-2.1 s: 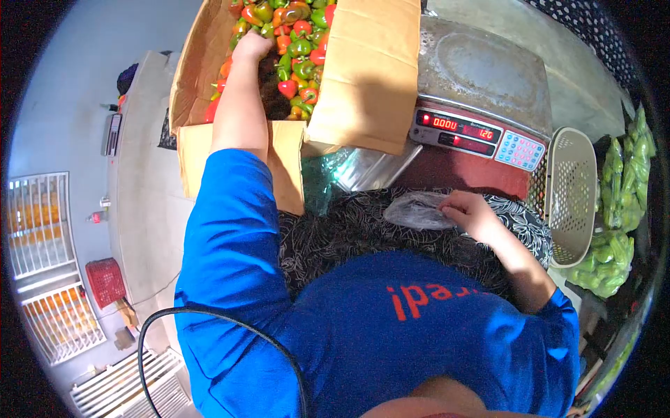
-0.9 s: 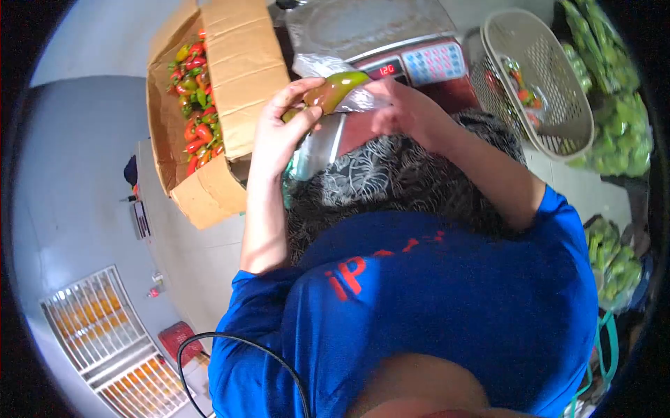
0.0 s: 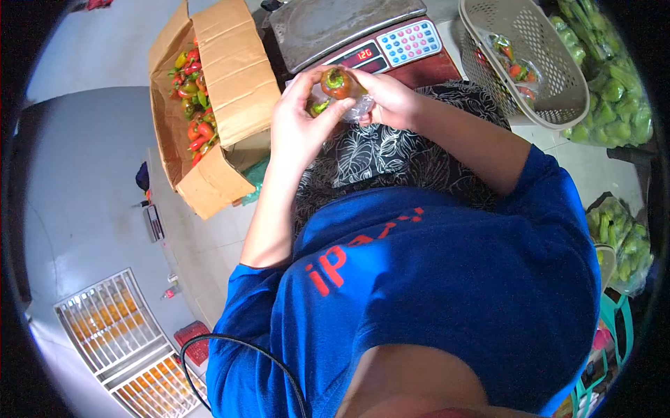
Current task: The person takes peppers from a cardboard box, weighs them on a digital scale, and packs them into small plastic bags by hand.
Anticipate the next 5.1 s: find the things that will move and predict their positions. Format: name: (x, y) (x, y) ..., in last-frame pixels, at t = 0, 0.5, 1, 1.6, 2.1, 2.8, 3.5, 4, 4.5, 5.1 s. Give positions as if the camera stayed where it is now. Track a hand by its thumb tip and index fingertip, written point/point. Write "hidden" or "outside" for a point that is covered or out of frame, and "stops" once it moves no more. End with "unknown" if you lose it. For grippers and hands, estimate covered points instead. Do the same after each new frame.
clear plastic bag: (356, 108) (342, 193) (340, 185) (338, 179) (335, 174) (335, 173) (337, 170) (338, 167) (335, 158) (336, 151)
green and brown pepper: (336, 83) (296, 15) (332, 11) stops
small green pepper: (319, 107) hidden hidden hidden (299, 34) stops
orange-red pepper: hidden hidden hidden hidden hidden (210, 125) (183, 145) (217, 42) (331, 27) (323, 31)
left hand: (351, 105)/(332, 74) (304, 22)/(290, 16) (338, 15)/(322, 4) (326, 22)/(304, 4) (205, 68)/(189, 60) (211, 127)/(198, 130) (158, 153)/(167, 146) (225, 53)/(207, 43) (313, 37)/(314, 19) (195, 44)/(184, 37)
right hand: (345, 65)/(336, 91) (345, 190)/(365, 182) (358, 185)/(371, 179) (359, 180)/(367, 174) (353, 176)/(359, 169) (351, 171)/(357, 166) (354, 167)/(357, 162) (351, 167)/(359, 162) (351, 153)/(356, 150) (349, 146)/(355, 144)

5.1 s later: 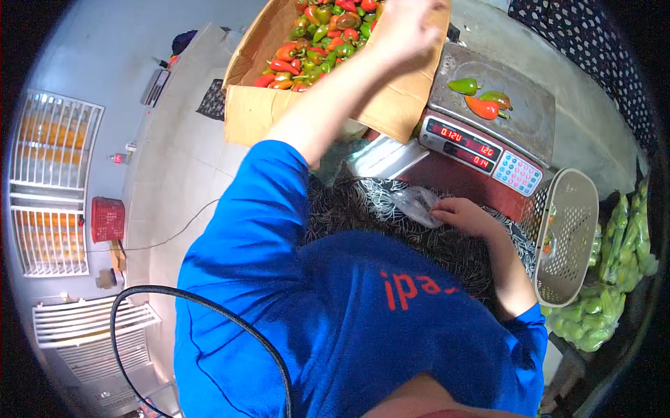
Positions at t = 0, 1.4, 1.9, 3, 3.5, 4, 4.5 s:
clear plastic bag: (418, 206) (414, 198) (417, 201) (427, 196) (427, 202) (432, 208) (425, 210)
left hand: (436, 16)/outside (337, 56)/(326, 47) (334, 61)/(322, 42) (529, 147)/(536, 125) (421, 201)/(424, 191) (449, 195)/(449, 184) (522, 133)/(534, 119)
right hand: (436, 215)/(434, 213) (433, 211)/(435, 207) (433, 216)/(432, 212) (435, 219)/(434, 212) (445, 195)/(440, 190) (443, 207)/(444, 202) (430, 215)/(433, 212)

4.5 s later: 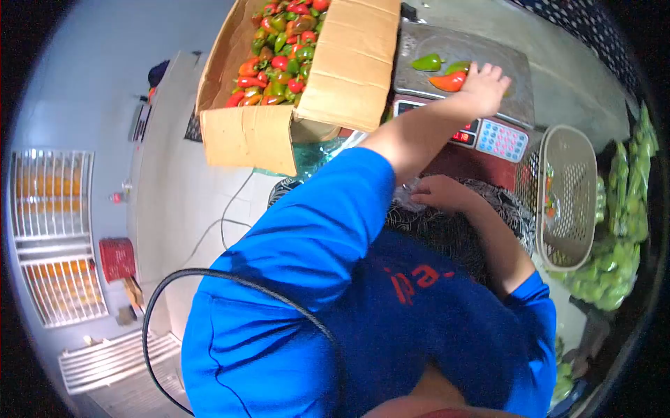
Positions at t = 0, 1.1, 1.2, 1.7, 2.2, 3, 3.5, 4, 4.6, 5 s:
clear plastic bag: (408, 195) hidden hidden (400, 189) (392, 188) (397, 166) (391, 176) (403, 177) (395, 176) (398, 174)
pointed green pepper: hidden (486, 82) (482, 79) (412, 28) (362, 38) (279, 70) (484, 53) hidden hidden hidden
long red pepper: hidden hidden hidden hidden (259, 79) (318, 54) (501, 62) (502, 85) (507, 93) (507, 93)
left hand: (496, 98)/(505, 81) (512, 118)/(518, 112) (514, 106)/(518, 100) (413, 12)/(420, 5) (249, 81)/(240, 78) (307, 67)/(289, 38) (502, 64)/(492, 40) (515, 80)/(504, 55) (283, 20)/(271, 12) (303, 22)/(289, 7)
right hand: (413, 200)/(418, 197) (408, 208)/(406, 203) (410, 207)/(409, 204) (415, 204)/(415, 199) (409, 202)/(409, 197) (411, 180)/(408, 181) (401, 196)/(400, 192) (410, 189)/(411, 191) (408, 201)/(410, 195) (420, 194)/(411, 188)

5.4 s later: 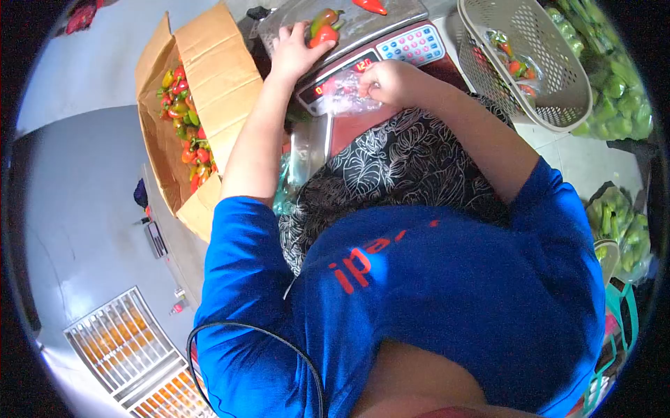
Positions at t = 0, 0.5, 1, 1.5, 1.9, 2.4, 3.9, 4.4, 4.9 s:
clear plastic bag: (348, 94) (360, 80) (354, 94) (369, 108) (366, 113) (356, 121) (359, 105) (363, 123) (382, 105)
green and brown pepper: (325, 19) (325, 19) (325, 19) (325, 19) (325, 19) (325, 19) (345, 100) (360, 106) (373, 112)
small green pepper: (306, 52) (326, 63) (349, 78) (374, 109) (357, 113) hidden hidden hidden hidden
orange-red pepper: (323, 37) (317, 47) (318, 62) (355, 82) (371, 105) (358, 123) (369, 96) hidden hidden
long red pepper: (370, 5) (370, 5) (370, 5) (370, 5) hidden hidden hidden (381, 9) (382, 19)
left hand: (328, 45)/(306, 23) (324, 61)/(306, 43) (317, 66)/(335, 60) (373, 105)/(358, 92) (366, 124)/(356, 94) (350, 49)/(343, 36) (333, 104)/(339, 86) outside (376, 3)/outside
right hand: (371, 96)/(363, 94) (384, 81)/(375, 72) (362, 87)/(343, 70) (366, 87)/(347, 70) (363, 82)/(352, 73) (370, 113)/(373, 112) (387, 100)/(380, 96) (359, 109)/(351, 109) (376, 83)/(362, 77)

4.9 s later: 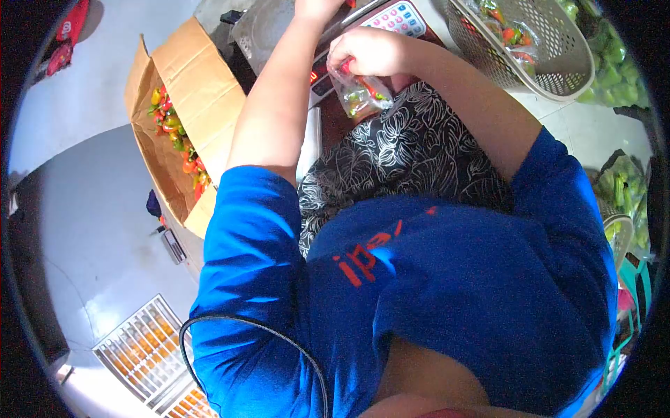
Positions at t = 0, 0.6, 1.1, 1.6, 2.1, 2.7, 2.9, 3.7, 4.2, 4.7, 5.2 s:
clear plastic bag: (361, 94) (360, 102) (359, 100) (336, 101) (319, 241) (322, 214) (311, 216) (314, 171) (323, 152) (317, 135) (322, 158)
green and brown pepper: (356, 101) hidden hidden hidden hidden hidden hidden (326, 210) (336, 190) (333, 168) (322, 168)
small green pepper: hidden hidden hidden (361, 100) (345, 234) hidden hidden (312, 200) (317, 172) (326, 180) (336, 189)
orange-red pepper: hidden (371, 101) (364, 101) (345, 112) (325, 239) hidden hidden (314, 164) (314, 155) (311, 147) (319, 171)
long red pepper: (350, 3) (314, 76) (326, 77) (367, 112) (346, 244) (350, 221) (340, 226) (340, 173) hidden hidden hidden
left hand: outside (328, 90)/(292, 76) (337, 85)/(306, 66) (295, 113)/(285, 88) (311, 209)/(258, 172) (244, 207)/(227, 188) (215, 224)/(202, 214) (294, 174)/(331, 158) (275, 170)/(289, 162) (237, 181)/(257, 160) (299, 159)/(344, 157)
right hand: (351, 73)/(336, 68) (335, 82)/(315, 72) (335, 80)/(313, 69) (343, 71)/(326, 73) (268, 224)/(241, 221) (303, 208)/(321, 203) (301, 205)/(311, 198) (296, 141)/(285, 155) (304, 123)/(297, 133) (315, 109)/(301, 112) (304, 131)/(289, 139)

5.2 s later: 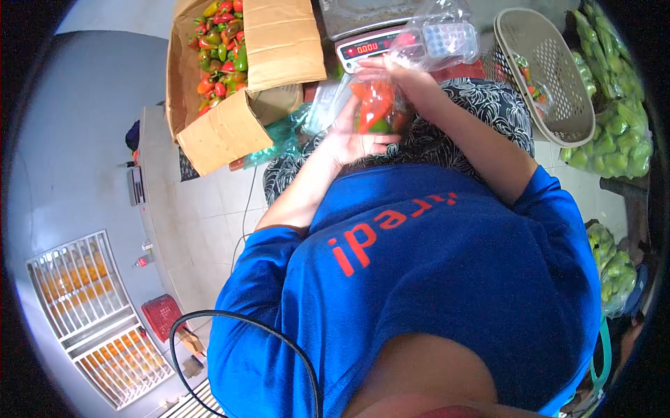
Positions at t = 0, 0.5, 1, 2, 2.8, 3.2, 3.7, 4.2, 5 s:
green and brown pepper: (380, 99) (369, 97) (366, 100) (360, 107) (350, 104) (366, 113) (356, 109) (347, 107) hidden
small green pepper: (379, 126) (385, 118) (391, 109) (349, 84) hidden hidden (364, 113) (370, 120) (362, 114)
orange-red pepper: (372, 104) (392, 100) (377, 94) (361, 71) (380, 109) (362, 77) (366, 96) (386, 110) (358, 96)
long red pepper: hidden (390, 74) (388, 80) (382, 93) (377, 79) (388, 96) (382, 118) (369, 92) (376, 119)
left hand: (354, 90)/(394, 104) (302, 86)/(315, 89) (289, 84)/(317, 75) (308, 78)/(339, 69) (297, 75)/(328, 62) (343, 81)/(364, 74) (366, 98)/(396, 104) (364, 100)/(392, 111) (358, 101)/(392, 109)
right hand: (386, 58)/(361, 65) (400, 52)/(379, 51) (395, 52)/(373, 56) (388, 59)/(368, 55) (394, 56)/(370, 51) (397, 55)/(370, 52) (385, 66)/(363, 67) (381, 66)/(361, 64) (378, 83)/(360, 66)

